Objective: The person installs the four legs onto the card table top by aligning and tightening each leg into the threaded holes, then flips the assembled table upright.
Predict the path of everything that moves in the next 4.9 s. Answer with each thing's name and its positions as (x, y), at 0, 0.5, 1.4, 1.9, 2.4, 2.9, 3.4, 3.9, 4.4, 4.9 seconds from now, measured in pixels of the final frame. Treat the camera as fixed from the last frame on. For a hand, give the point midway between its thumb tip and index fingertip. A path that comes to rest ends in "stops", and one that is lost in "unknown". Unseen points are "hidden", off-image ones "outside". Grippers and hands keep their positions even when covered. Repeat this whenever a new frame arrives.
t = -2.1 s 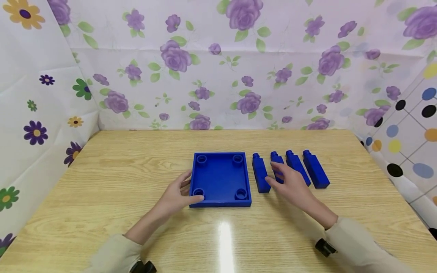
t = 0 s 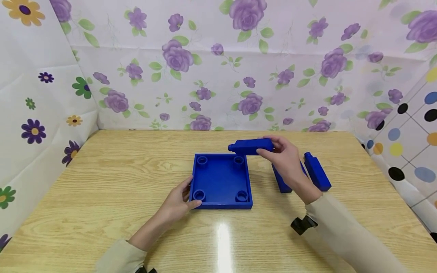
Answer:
blue table leg: (252, 147) (240, 144) (205, 141) (202, 145) (201, 148) stops
right hand: (257, 143) (242, 131) (199, 128) (194, 133) (192, 138) (196, 138) (197, 140) (197, 143) (198, 137) (197, 138)

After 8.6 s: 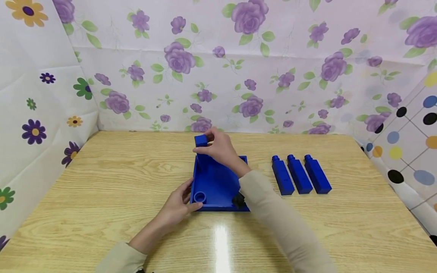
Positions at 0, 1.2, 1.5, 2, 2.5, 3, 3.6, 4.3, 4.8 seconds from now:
right hand: (197, 143) (197, 138) (199, 138) (198, 141) (196, 142) (197, 143) (197, 143) (200, 142) (239, 155)

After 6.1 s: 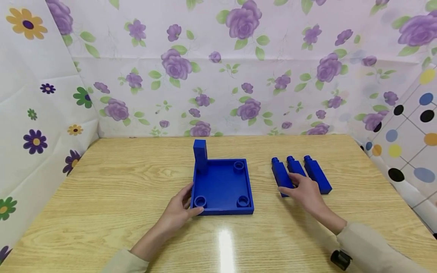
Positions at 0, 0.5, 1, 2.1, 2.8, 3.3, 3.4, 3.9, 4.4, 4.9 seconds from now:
blue table leg: (281, 177) (279, 176) (276, 173) (268, 151) (242, 151) (237, 152) stops
right hand: (280, 180) (278, 183) (277, 177) (268, 138) (237, 139) (231, 143) (231, 143) (232, 143) (231, 142) (234, 140)

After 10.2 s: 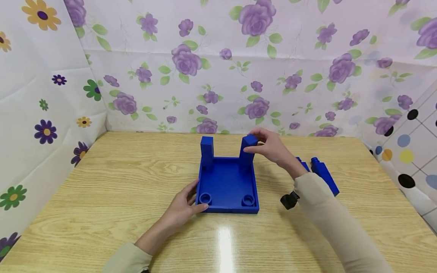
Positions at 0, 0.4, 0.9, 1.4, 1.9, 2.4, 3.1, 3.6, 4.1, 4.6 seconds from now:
right hand: (243, 142) (243, 143) (243, 141) (243, 141) (243, 143) (242, 145) (242, 144) (248, 135) (244, 140) (242, 142)

